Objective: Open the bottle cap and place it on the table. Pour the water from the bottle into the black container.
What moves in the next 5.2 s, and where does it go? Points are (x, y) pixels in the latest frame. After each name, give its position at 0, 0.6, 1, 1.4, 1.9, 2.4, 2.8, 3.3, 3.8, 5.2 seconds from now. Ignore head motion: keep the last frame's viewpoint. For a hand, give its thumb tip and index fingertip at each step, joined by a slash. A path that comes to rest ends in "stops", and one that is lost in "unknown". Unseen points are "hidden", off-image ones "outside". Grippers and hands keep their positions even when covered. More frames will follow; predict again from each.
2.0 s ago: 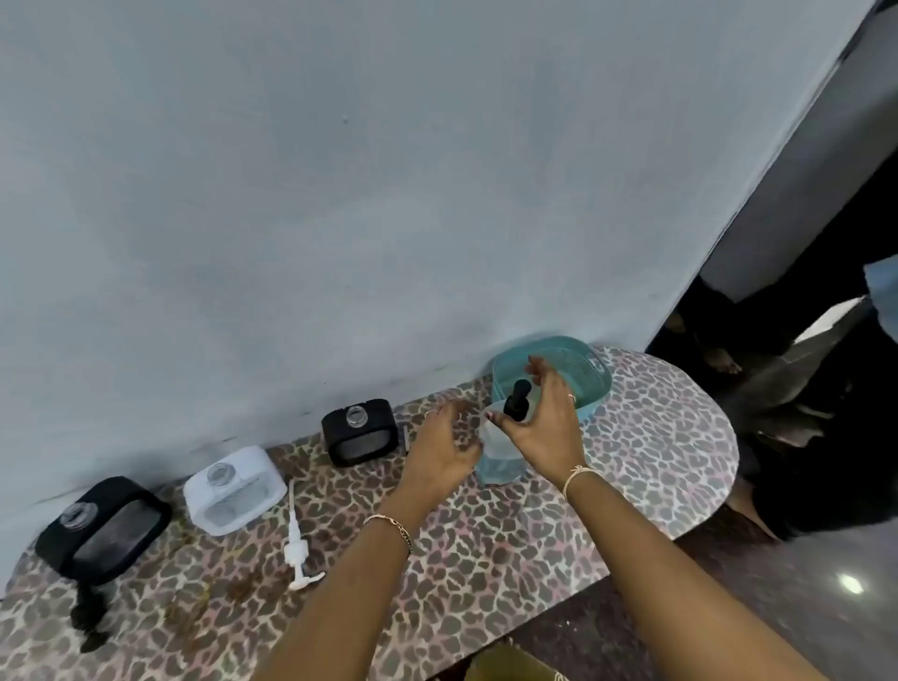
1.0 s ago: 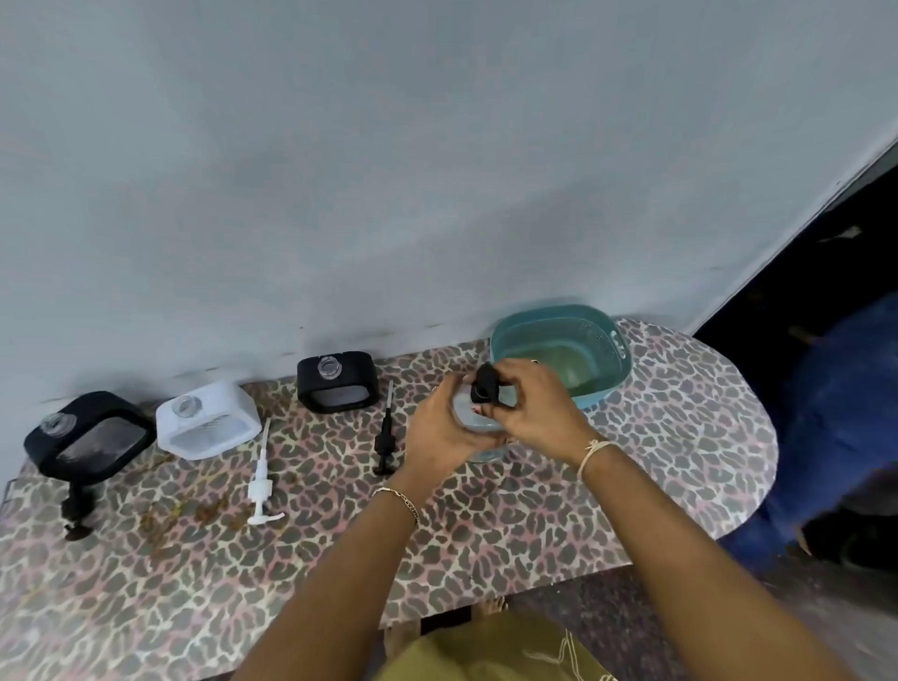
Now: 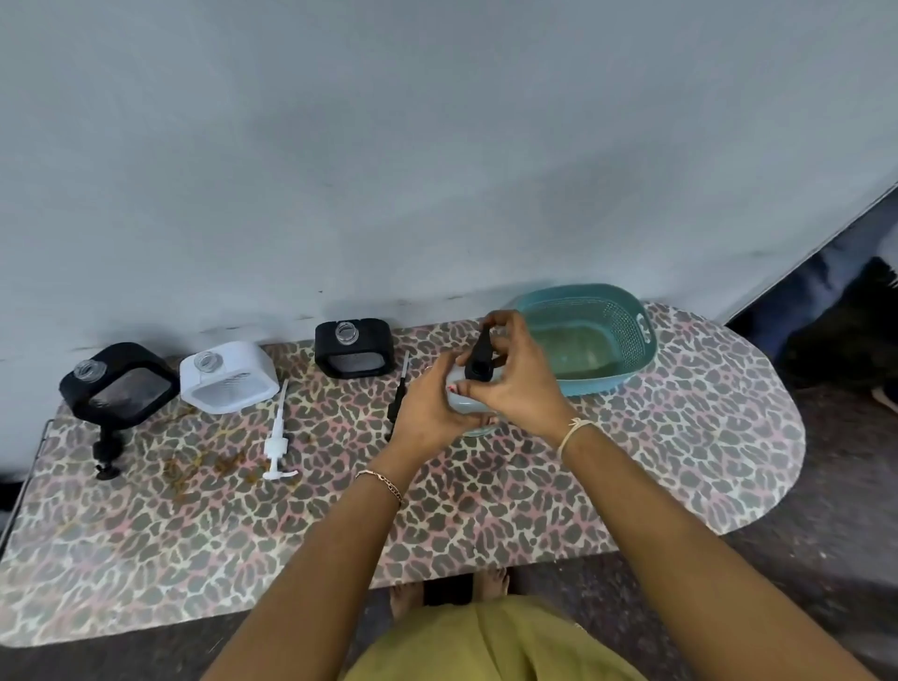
black pump cap with long clear tube: (480, 358) (480, 358) (488, 358) (480, 352) (476, 355) (493, 326) (528, 276) (630, 250) (699, 386) (596, 433)
right hand: (451, 388)/(479, 326) (453, 373)/(469, 352) (460, 378)/(484, 352) (463, 374)/(492, 331) (460, 377)/(467, 338) (475, 355)/(479, 323) (517, 298)/(518, 213) (613, 262)/(647, 160) (697, 377)/(734, 372) (590, 426)/(620, 427)

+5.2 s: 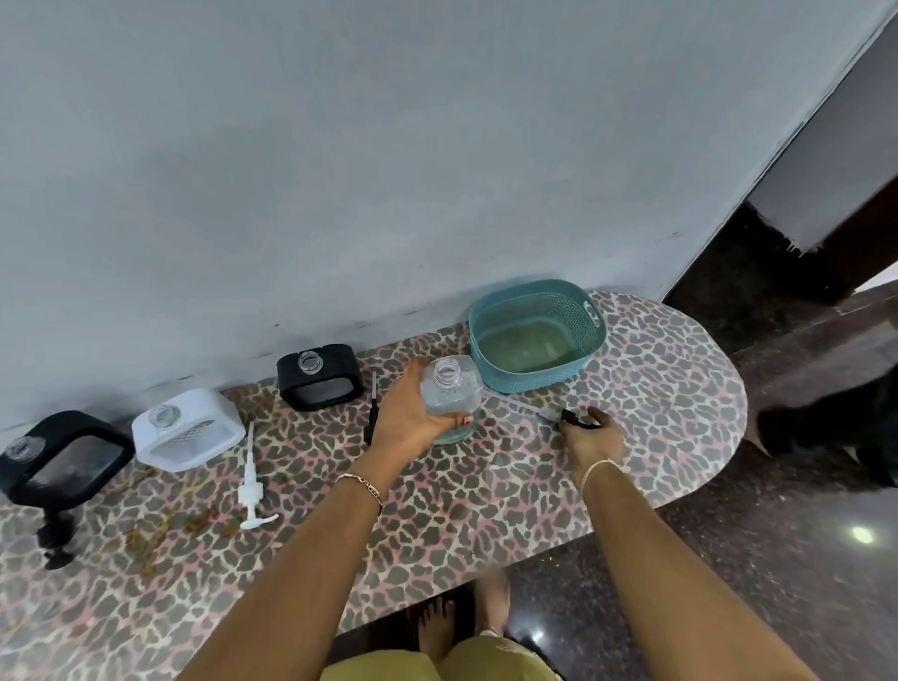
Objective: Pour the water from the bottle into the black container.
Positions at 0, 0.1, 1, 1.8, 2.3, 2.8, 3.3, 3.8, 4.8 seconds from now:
clear plastic bottle: (450, 393) (450, 393) (442, 389) (397, 376) (405, 370) (398, 378) (375, 407) (357, 415) (348, 415)
black square container: (319, 378) (319, 378) (319, 378) (318, 375) (335, 375) (322, 387) (290, 413) (297, 415) (299, 412)
left hand: (474, 426)/(436, 369) (474, 425)/(436, 368) (452, 422)/(436, 353) (319, 387)/(283, 347) (314, 395)/(292, 353) (318, 403)/(278, 382) (289, 433)/(237, 414) (298, 441)/(251, 422) (296, 445)/(257, 417)
right hand: (560, 412)/(587, 409) (563, 414)/(595, 411) (425, 438)/(462, 373) (369, 415)/(402, 358) (374, 404)/(410, 354) (374, 414)/(401, 357) (348, 443)/(388, 382) (349, 454)/(373, 380) (370, 428)/(361, 386)

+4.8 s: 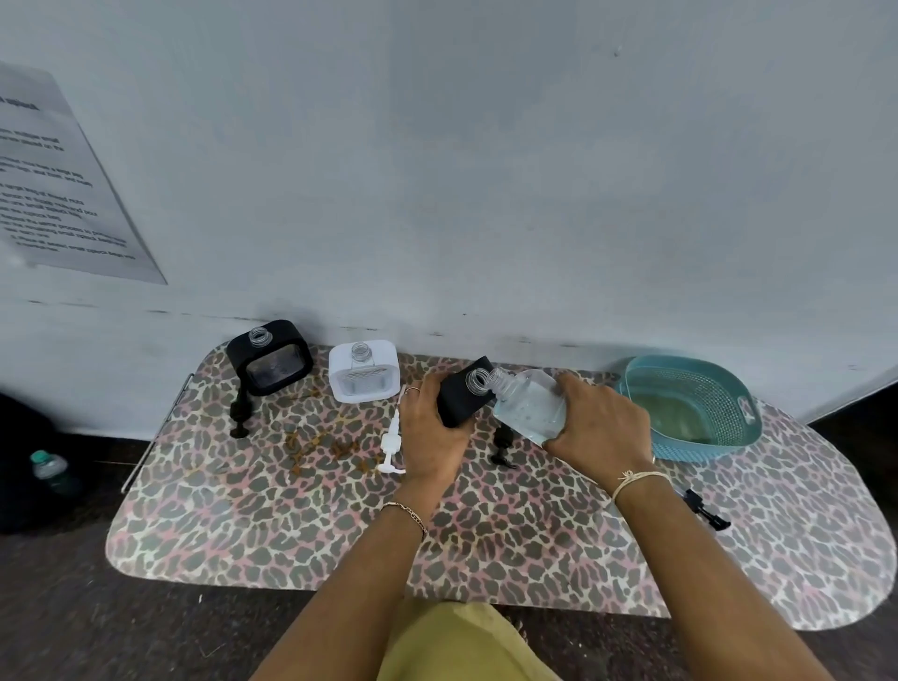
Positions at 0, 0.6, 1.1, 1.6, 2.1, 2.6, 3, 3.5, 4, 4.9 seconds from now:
clear plastic bottle: (536, 407) (539, 411) (537, 408) (536, 408) (536, 410) (539, 411) (540, 414) (545, 418) (545, 435) (556, 464)
black square container: (464, 392) (465, 397) (465, 395) (464, 395) (464, 397) (466, 401) (470, 404) (473, 411) (465, 425) (470, 451)
left hand: (472, 416)/(452, 381) (471, 420)/(451, 381) (470, 417)/(448, 380) (469, 418)/(449, 380) (471, 420)/(452, 385) (471, 423)/(455, 389) (477, 422)/(457, 389) (487, 421)/(462, 395) (483, 429)/(456, 403) (490, 454)/(460, 426)
right hand: (553, 426)/(556, 388) (557, 425)/(553, 388) (559, 421)/(552, 382) (557, 420)/(552, 381) (560, 422)/(551, 383) (563, 420)/(553, 387) (559, 425)/(550, 385) (558, 446)/(552, 396) (551, 461)/(548, 407) (554, 493)/(555, 429)

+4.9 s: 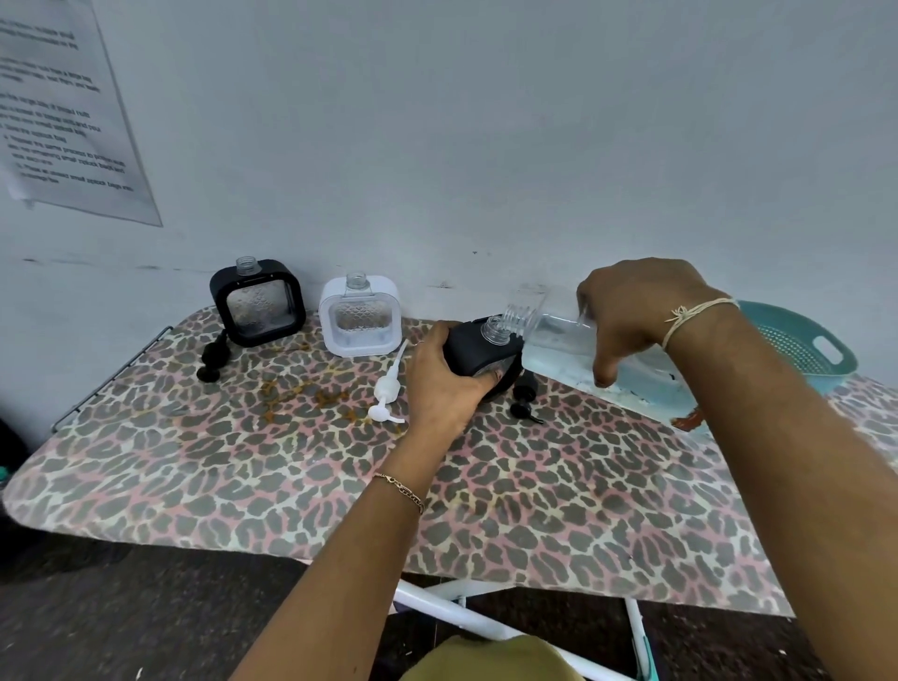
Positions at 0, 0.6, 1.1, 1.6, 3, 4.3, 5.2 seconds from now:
clear plastic bottle: (596, 358) (593, 372) (589, 378) (584, 381) (575, 383) (572, 411) (616, 385)
black square container: (483, 354) (479, 365) (474, 375) (471, 379) (465, 389) (460, 388) (473, 388)
left hand: (509, 370)/(470, 333) (504, 380)/(467, 342) (496, 386)/(462, 345) (492, 389)/(456, 345) (477, 394)/(460, 360) (466, 386)/(450, 352) (463, 390)/(459, 355)
right hand: (597, 389)/(591, 321) (593, 396)/(587, 329) (588, 402)/(583, 333) (583, 405)/(579, 335) (573, 406)/(574, 338) (538, 422)/(552, 362) (578, 380)/(619, 349)

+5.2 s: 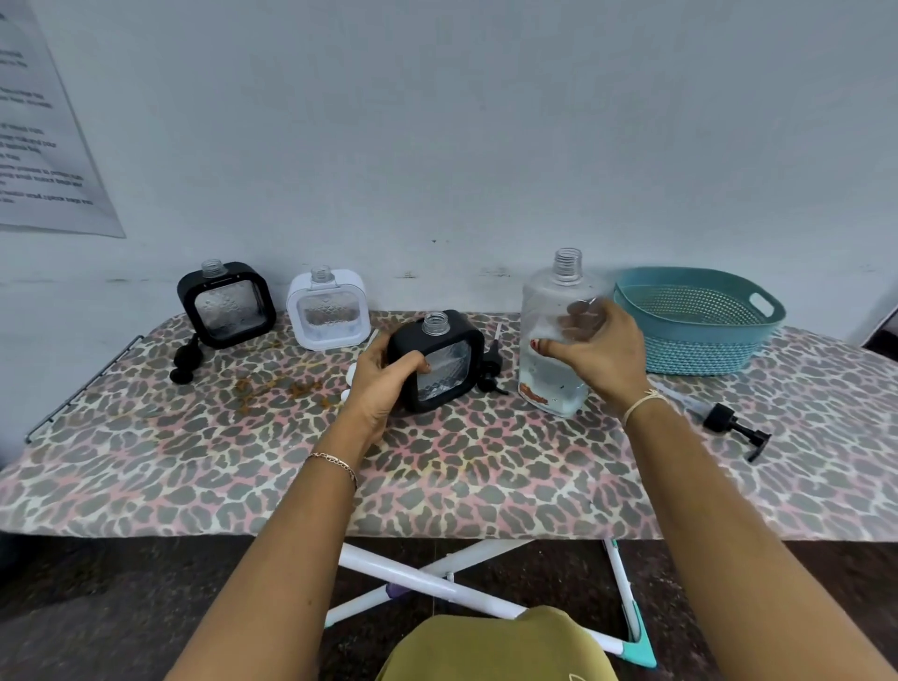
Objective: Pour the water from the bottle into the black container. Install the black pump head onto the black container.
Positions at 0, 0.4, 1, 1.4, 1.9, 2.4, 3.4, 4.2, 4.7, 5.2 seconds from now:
black square container: (436, 362) (436, 363) (431, 368) (421, 373) (421, 371) (422, 370) (422, 369) (446, 368) stops
black pump head with short tube: (490, 368) (490, 368) (490, 368) (488, 362) (476, 332) (489, 225) (454, 227) (442, 304) (444, 313) (445, 313)
left hand: (427, 364)/(421, 332) (422, 363)/(413, 326) (427, 389)/(392, 340) (411, 394)/(383, 341) (407, 395)/(381, 342) (415, 384)/(381, 342) (414, 380)/(382, 343) (436, 377)/(405, 340) stops
right hand: (533, 345)/(569, 315) (533, 338)/(581, 309) (526, 371)/(601, 314) (493, 409)/(478, 357) (490, 354)/(474, 323) (473, 229)/(499, 188) (441, 237)/(454, 218) (436, 325)/(442, 305) (468, 310)/(450, 291) (433, 328)/(451, 302)

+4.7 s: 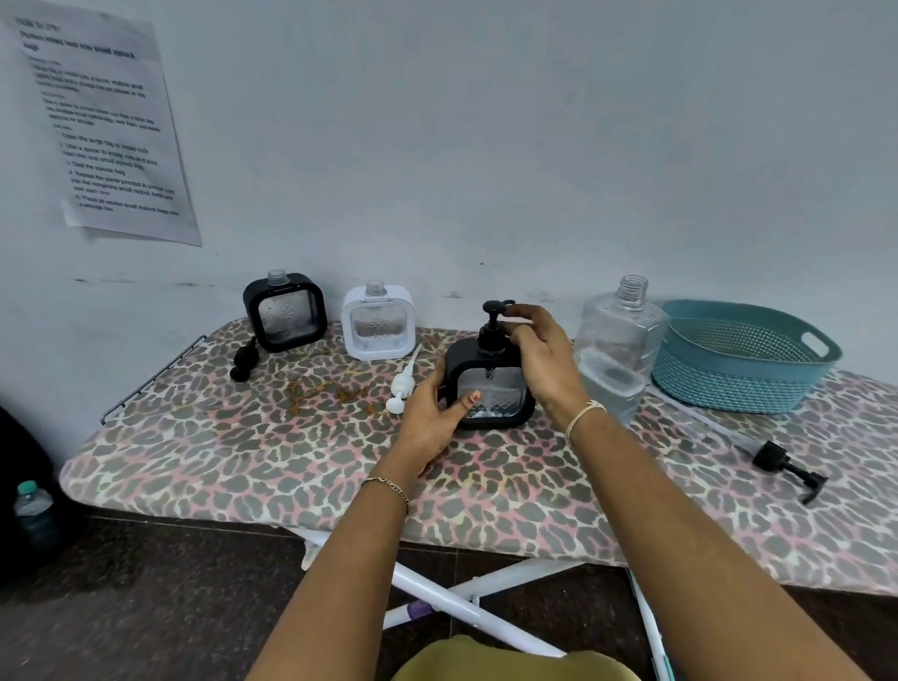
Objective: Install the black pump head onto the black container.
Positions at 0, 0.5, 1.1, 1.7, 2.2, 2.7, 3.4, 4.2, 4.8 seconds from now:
black square container: (490, 383) (486, 385) (482, 386) (485, 383) (487, 385) (481, 386) (538, 413) (779, 341) (733, 312)
black pump head with short tube: (492, 330) (493, 330) (495, 327) (491, 322) (493, 325) (495, 326) (547, 351) (809, 258) (749, 253)
left hand: (479, 391)/(457, 355) (479, 395)/(457, 358) (483, 394)/(460, 357) (482, 393)/(456, 357) (480, 396)/(459, 361) (484, 398)/(457, 371) (519, 425)/(496, 379) (739, 386)/(698, 338) (713, 391)/(687, 345)
right hand: (517, 328)/(501, 310) (482, 344)/(500, 321) (479, 331)/(499, 324) (482, 326)/(493, 316) (488, 338)/(486, 320) (494, 333)/(498, 320) (543, 404)/(559, 357) (802, 317)/(836, 300) (732, 289)/(773, 289)

